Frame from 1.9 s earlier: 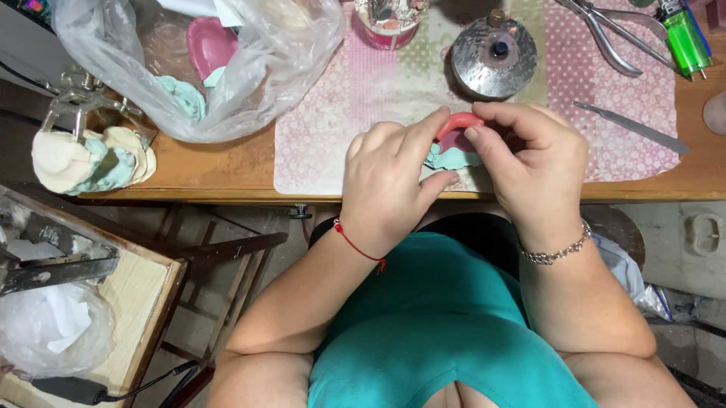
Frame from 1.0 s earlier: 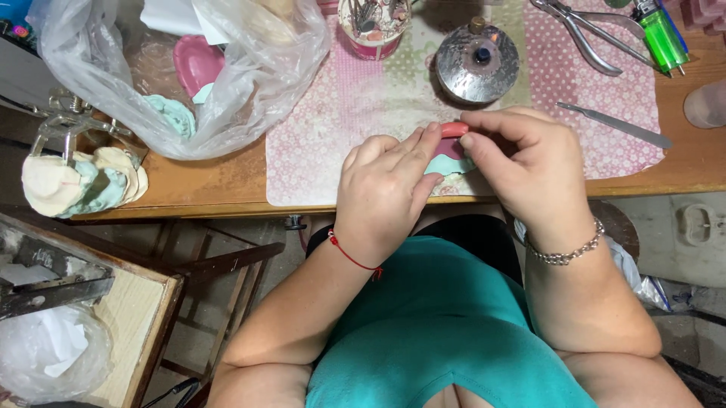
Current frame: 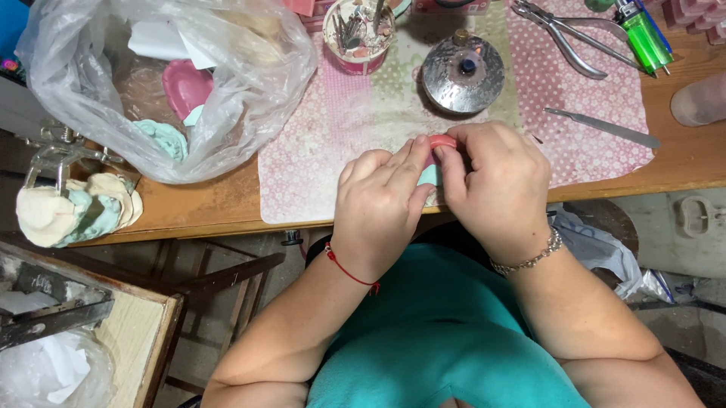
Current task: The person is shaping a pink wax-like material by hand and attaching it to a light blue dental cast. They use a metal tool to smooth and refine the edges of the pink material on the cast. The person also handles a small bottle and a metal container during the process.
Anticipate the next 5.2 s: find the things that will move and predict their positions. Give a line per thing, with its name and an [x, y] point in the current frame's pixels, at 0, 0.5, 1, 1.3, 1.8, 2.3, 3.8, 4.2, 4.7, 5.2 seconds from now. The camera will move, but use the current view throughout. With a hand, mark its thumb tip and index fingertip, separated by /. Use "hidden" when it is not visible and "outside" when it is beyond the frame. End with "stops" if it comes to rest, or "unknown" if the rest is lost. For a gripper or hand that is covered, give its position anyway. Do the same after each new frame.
curved pink wax piece: [441, 141] [443, 140] [446, 142] [445, 141] [446, 139] [430, 144] [430, 152] [430, 145] [431, 145] [561, 124]
light blue dental cast: [431, 172] [431, 172] [431, 172] [431, 172] [431, 172] [420, 173] [442, 174] [451, 167] [454, 168] [444, 167]
metal scalpel: [604, 127] [604, 127] [604, 127] [604, 127] [604, 127] [604, 127] [604, 127] [604, 127] [615, 134] [713, 134]
left hand: [430, 189]/[425, 139] [431, 192]/[428, 138] [431, 189]/[436, 137] [433, 185]/[436, 137] [426, 188]/[434, 135] [436, 175]/[414, 138] [459, 192]/[431, 139] [440, 150]/[422, 156] [434, 152]/[426, 156] [558, 125]/[537, 136]
right hand: [443, 143]/[449, 142] [442, 145]/[459, 150] [471, 141]/[464, 128] [449, 146]/[452, 145] [448, 147]/[460, 148] [443, 149]/[441, 133] [450, 156]/[457, 127] [569, 133]/[574, 124] [615, 143]/[598, 123] [652, 151]/[659, 118]

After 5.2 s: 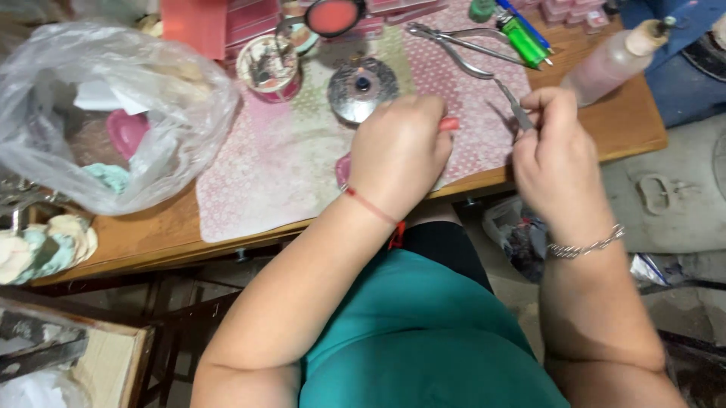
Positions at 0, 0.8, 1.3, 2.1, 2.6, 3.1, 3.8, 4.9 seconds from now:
curved pink wax piece: [448, 124] [461, 123] [460, 122] [462, 123] hidden hidden [439, 143] [388, 143]
metal scalpel: [521, 114] [497, 141] [489, 135] [494, 135] [497, 134] [490, 129] [483, 103] [483, 106]
left hand: [440, 125]/[426, 137] [460, 124]/[447, 126] [460, 125]/[448, 127] [461, 124]/[448, 129] [449, 133]/[441, 134] [464, 125]/[460, 124] [338, 26]/outside [366, 152]/[355, 139]
right hand: [531, 137]/[529, 108] [491, 164]/[485, 135] [490, 163]/[481, 140] [492, 168]/[477, 147] [497, 146]/[491, 130] [497, 141]/[503, 130] [496, 106]/[491, 96] [388, 150]/[396, 129]

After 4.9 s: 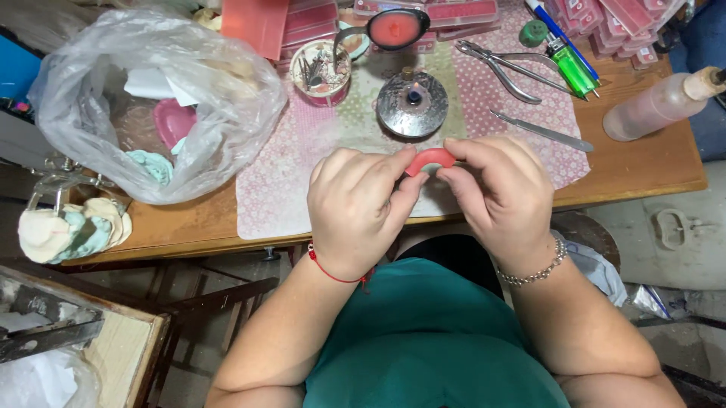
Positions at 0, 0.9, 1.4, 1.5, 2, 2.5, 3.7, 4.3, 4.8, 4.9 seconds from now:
curved pink wax piece: [430, 158] [421, 170] [423, 169] [426, 169] [434, 171] [429, 170] [420, 81] [407, 82] [395, 156] [393, 157]
left hand: [421, 168]/[412, 154] [404, 171]/[400, 156] [407, 175]/[399, 153] [414, 172]/[401, 156] [424, 178]/[408, 164] [422, 179]/[404, 171] [407, 135]/[401, 80] [392, 98]/[381, 97] [390, 187]/[373, 161] [405, 204]/[383, 161]
right hand: [440, 168]/[450, 147] [422, 179]/[436, 168] [424, 181]/[438, 166] [432, 180]/[444, 164] [441, 182]/[453, 164] [436, 180]/[457, 154] [430, 89]/[440, 74] [436, 89]/[443, 68] [407, 155]/[409, 151] [403, 157]/[405, 155]

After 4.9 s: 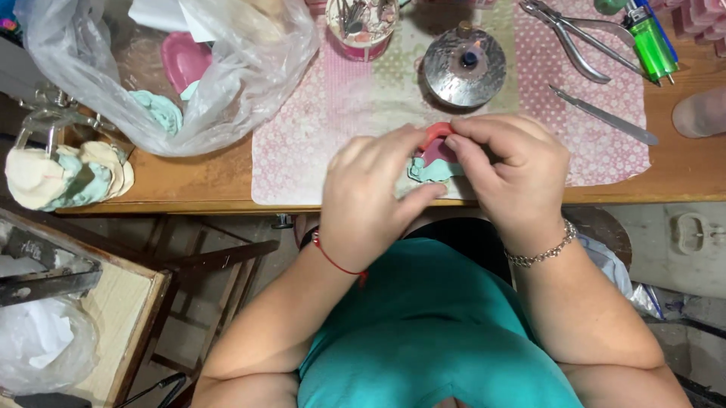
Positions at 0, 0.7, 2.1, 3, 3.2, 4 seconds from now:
curved pink wax piece: [437, 130] [441, 135] [436, 137] [439, 136] [451, 135] [451, 137]
left hand: [447, 186]/[429, 134] [439, 178]/[431, 135] [431, 150]/[415, 155] [443, 190]/[424, 127] [455, 191]/[443, 132] [440, 183]/[441, 134]
right hand: [451, 132]/[453, 130] [445, 138]/[445, 136] [446, 141]/[449, 132] [484, 134]/[478, 119] [456, 139]/[456, 127] [449, 144]/[461, 140]

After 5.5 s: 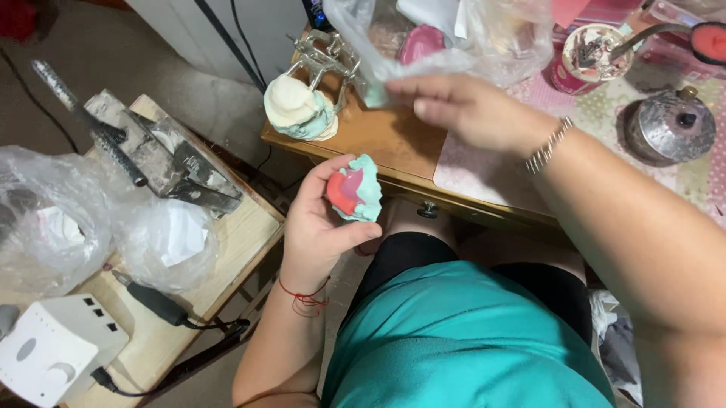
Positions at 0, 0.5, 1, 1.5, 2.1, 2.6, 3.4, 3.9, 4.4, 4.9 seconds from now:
curved pink wax piece: [338, 193] [347, 184] [291, 196] [416, 159] [576, 137] [553, 124] [551, 117] [559, 113] stops
light blue dental cast: [357, 188] [367, 180] [320, 183] [448, 153] [613, 127] [584, 105] [572, 103] [564, 114] [566, 113] [570, 116]
translucent torch bottle: outside outside outside outside outside [632, 181] [625, 164] [614, 167] [595, 176] [604, 177]
clear plastic bag with dental casts: [448, 34] [441, 24] [434, 7] stops
left hand: [383, 232]/[350, 161] [386, 221]/[356, 154] [353, 231]/[306, 150] [447, 203]/[431, 120] [592, 179]/[574, 97] [578, 155]/[555, 61] [554, 143]/[535, 68] [564, 153]/[534, 83] [567, 146]/[529, 93] [568, 150]/[533, 94]
right hand: [417, 107]/[389, 87] [414, 86]/[385, 54] [369, 256]/[334, 212] outside outside [597, 219]/[652, 159] [601, 196]/[641, 139] [585, 203]/[630, 140] [575, 206]/[610, 150] [583, 205]/[616, 151]

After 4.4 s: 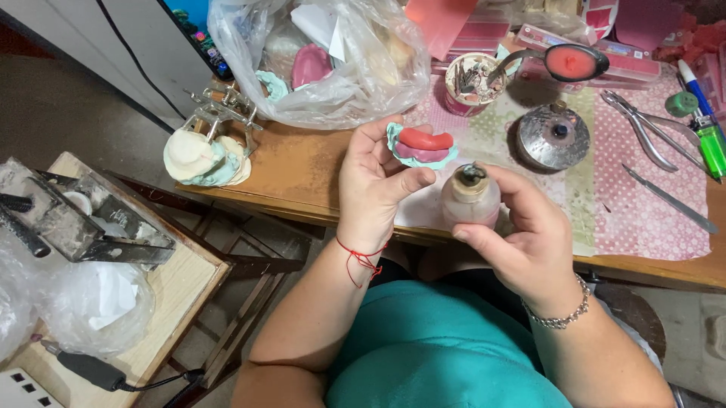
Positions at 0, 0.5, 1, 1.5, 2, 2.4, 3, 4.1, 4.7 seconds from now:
curved pink wax piece: [424, 141] [428, 143] [429, 146] [421, 145] [419, 145] [419, 144] [414, 147] [427, 144] [468, 146]
light blue dental cast: [422, 148] [427, 151] [430, 154] [417, 152] [402, 149] [402, 148] [413, 153] [436, 151] [477, 152]
translucent torch bottle: [471, 198] [479, 199] [484, 198] [487, 198] [464, 198] [460, 201] [475, 195] outside outside
left hand: [432, 177]/[401, 128] [435, 180]/[405, 129] [431, 183]/[411, 132] [430, 182]/[393, 128] [436, 174]/[374, 129] [436, 176]/[374, 128] [427, 183]/[389, 131] [440, 168]/[418, 124] [478, 171]/[460, 128]
right hand: [458, 228]/[479, 173] [465, 226]/[484, 173] [470, 226]/[489, 175] [473, 227]/[500, 164] [454, 225]/[471, 170] [451, 228]/[466, 173] [468, 224]/[482, 166] outside outside

